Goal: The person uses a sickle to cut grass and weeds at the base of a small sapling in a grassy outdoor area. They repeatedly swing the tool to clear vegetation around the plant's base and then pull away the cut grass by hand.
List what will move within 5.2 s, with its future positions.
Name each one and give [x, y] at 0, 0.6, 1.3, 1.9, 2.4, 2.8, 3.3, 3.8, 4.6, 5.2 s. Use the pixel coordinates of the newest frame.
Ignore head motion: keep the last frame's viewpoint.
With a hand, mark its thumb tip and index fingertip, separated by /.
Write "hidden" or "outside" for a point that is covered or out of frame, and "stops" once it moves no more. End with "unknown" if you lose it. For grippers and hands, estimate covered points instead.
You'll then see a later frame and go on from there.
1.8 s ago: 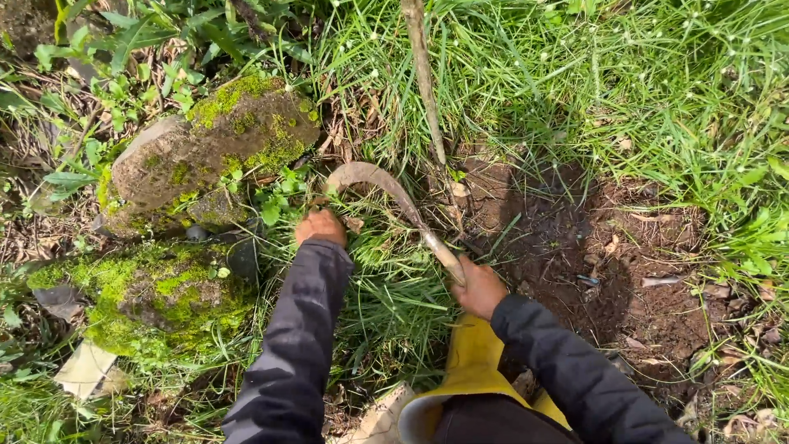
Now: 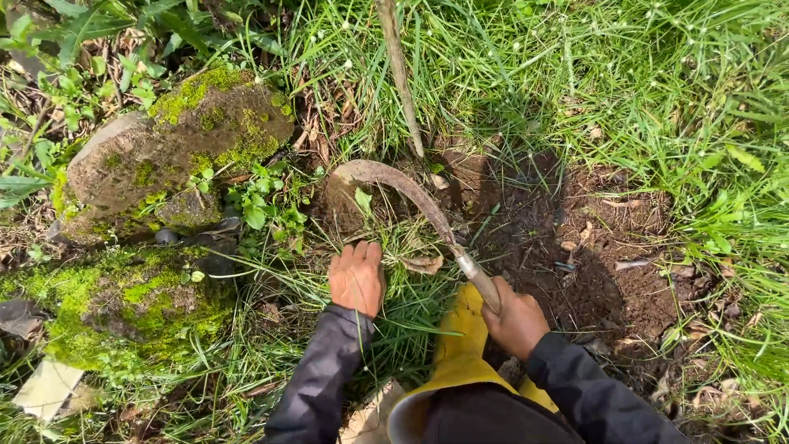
curved sickle with wooden handle: [434, 215] [489, 224] [473, 224] [522, 269] [529, 250] [516, 259] [534, 260] [548, 258] [539, 289] [547, 270]
pile of cut grass and weeds: [394, 290] [398, 283] [401, 271] [391, 311] [412, 307] [412, 306] [384, 341] [378, 344] [380, 334] [373, 320]
left hand: [370, 259]/[374, 257] [377, 246]/[363, 224] [412, 277]/[385, 234] [456, 346]/[449, 316] [427, 293]/[364, 249] [422, 291]/[388, 275] [445, 341]/[443, 325] [448, 362]/[425, 295] [380, 327]/[380, 321] [378, 308]/[384, 287]
right hand: [488, 311]/[495, 283] [511, 325]/[520, 316] [510, 327]/[520, 321] [556, 374]/[570, 347] [543, 363]/[552, 356] [537, 369]/[548, 357] [543, 372]/[553, 355] [551, 374]/[560, 364] [565, 406]/[573, 375] [561, 390]/[569, 365]

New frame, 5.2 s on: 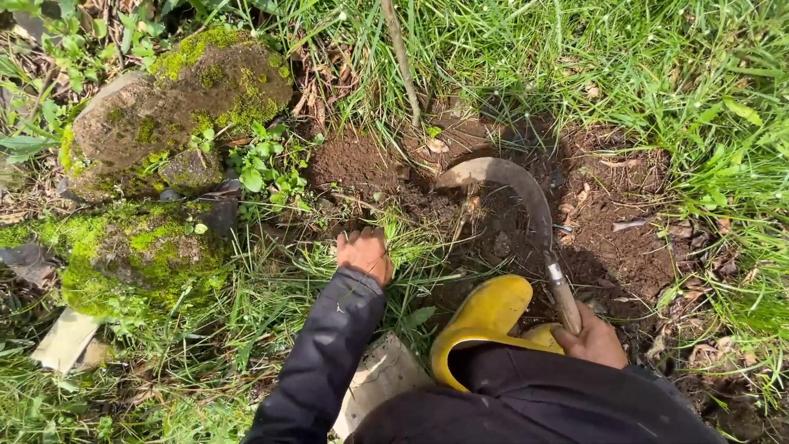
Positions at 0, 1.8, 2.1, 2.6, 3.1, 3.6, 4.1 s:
curved sickle with wooden handle: [540, 220] [579, 226] [573, 228] [568, 229] [633, 217] [685, 237] [699, 263]
pile of cut grass and weeds: [370, 271] [316, 312] [291, 301] stops
left hand: [376, 262]/[380, 243] [292, 335]/[248, 294] [325, 256]/[307, 232] [431, 247]/[429, 249] [459, 242]/[456, 242] [515, 244]/[507, 238] [548, 264]/[536, 260]
right hand: [554, 332]/[562, 311] [565, 333]/[570, 316] [553, 328]/[561, 315] [576, 311]/[577, 311] [673, 329]/[691, 297] [689, 358]/[709, 348] [653, 345]/[650, 348]

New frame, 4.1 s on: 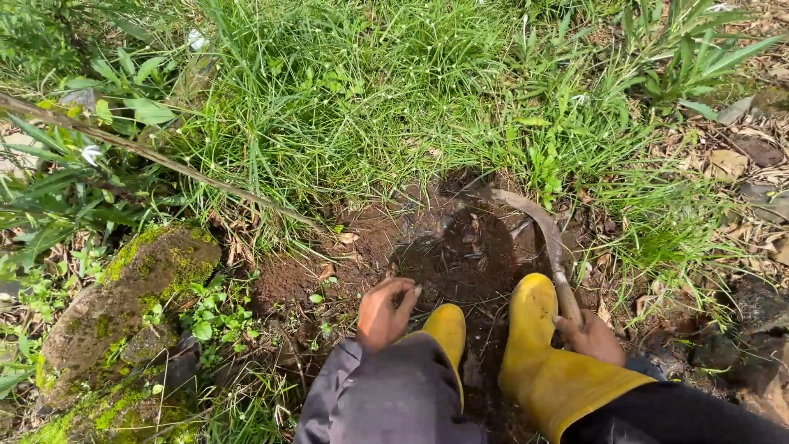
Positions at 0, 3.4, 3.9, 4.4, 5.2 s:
curved sickle with wooden handle: [551, 237] [520, 180] [523, 183] [524, 193] [536, 207]
right hand: [557, 317]/[568, 322] [532, 231]/[542, 234] [537, 241]/[542, 240] [532, 259]/[540, 258] [549, 279]/[556, 272]

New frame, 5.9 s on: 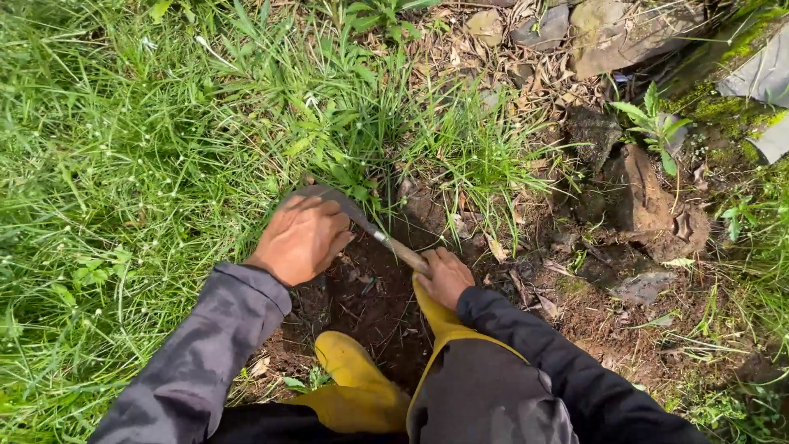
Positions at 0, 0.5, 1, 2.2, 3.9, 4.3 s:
curved sickle with wooden handle: [359, 217] [373, 214] [574, 239] [597, 208] [536, 213] [515, 223]
tuft of long green grass: [478, 154] [478, 154] [478, 154] [447, 159] [402, 195] [380, 195]
left hand: [351, 232]/[336, 243] [262, 265]/[260, 269] [352, 242]/[356, 246] [440, 228]/[452, 195] [384, 243]/[384, 244] [361, 227]/[355, 214]
right hand: [418, 274]/[423, 257] [419, 291]/[425, 286] [538, 341]/[545, 331] [540, 313]/[555, 306] [519, 310]/[526, 310] [502, 320]/[512, 320]

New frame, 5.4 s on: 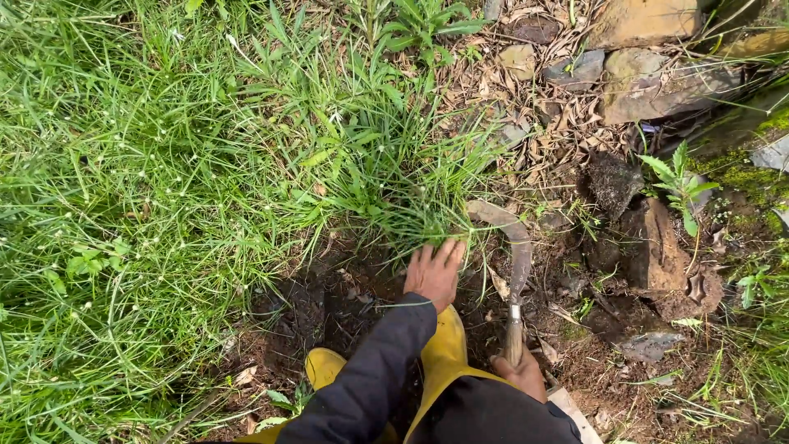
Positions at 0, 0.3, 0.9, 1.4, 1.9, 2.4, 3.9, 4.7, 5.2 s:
curved sickle with wooden handle: [520, 263] [518, 264] [526, 260] [547, 247] [517, 250] [513, 249] [510, 240] [520, 230] [549, 249]
tuft of long green grass: [432, 212] [460, 169] [406, 156] [397, 167] [393, 170] [391, 172] [393, 181] [390, 183] [387, 198]
left hand: [452, 271]/[459, 242] [455, 234]/[486, 206] [423, 215]/[425, 211] [422, 227]/[425, 206] [422, 232]/[423, 211] [421, 231]/[423, 213] [420, 237]/[423, 222] [420, 235]/[418, 220] [399, 258]/[403, 243]
right hand: [494, 358]/[501, 356] [491, 360]/[495, 358] [498, 357]/[505, 356] [491, 343]/[498, 344] [488, 344]/[497, 342] [488, 351]/[495, 350] [527, 337]/[539, 333] [528, 335]/[538, 334] [513, 357]/[521, 355]

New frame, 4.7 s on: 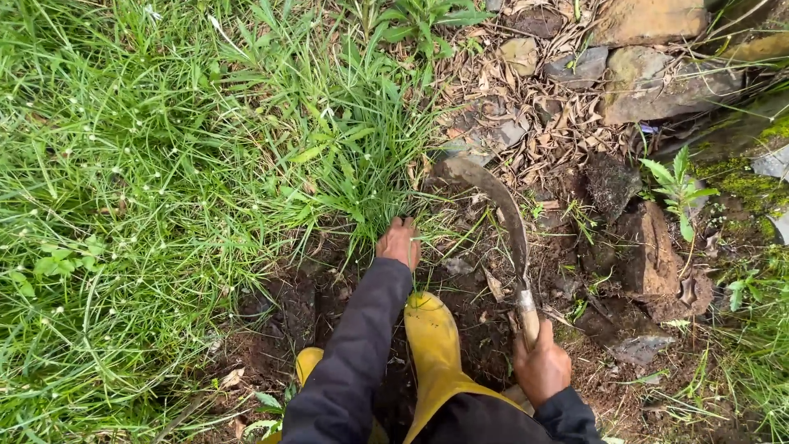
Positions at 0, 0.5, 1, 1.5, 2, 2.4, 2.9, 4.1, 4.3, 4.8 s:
curved sickle with wooden handle: [517, 237] [546, 258] [550, 269] [520, 256] [534, 261] [508, 269] [507, 266] [494, 254] [505, 251] [489, 269]
tuft of long green grass: [385, 185] [381, 201] [407, 190] [402, 187] [390, 187] [383, 183] [383, 173] [375, 195] [373, 216] [364, 228]
left hand: [414, 239]/[413, 223] [392, 264]/[398, 248] [442, 263]/[446, 208] [426, 239]/[440, 219] [399, 242]/[419, 225] [389, 242]/[399, 214] [409, 236]/[411, 199] [393, 262]/[405, 240] [387, 285]/[394, 259] [417, 300]/[392, 264]
right hand: [523, 344]/[533, 343] [508, 367]/[516, 365] [504, 370]/[511, 369] [502, 360]/[514, 350] [505, 373]/[513, 363] [490, 372]/[497, 372] [487, 373]/[496, 372] [504, 361]/[514, 353] [496, 358]/[510, 359] [484, 372]/[496, 369]

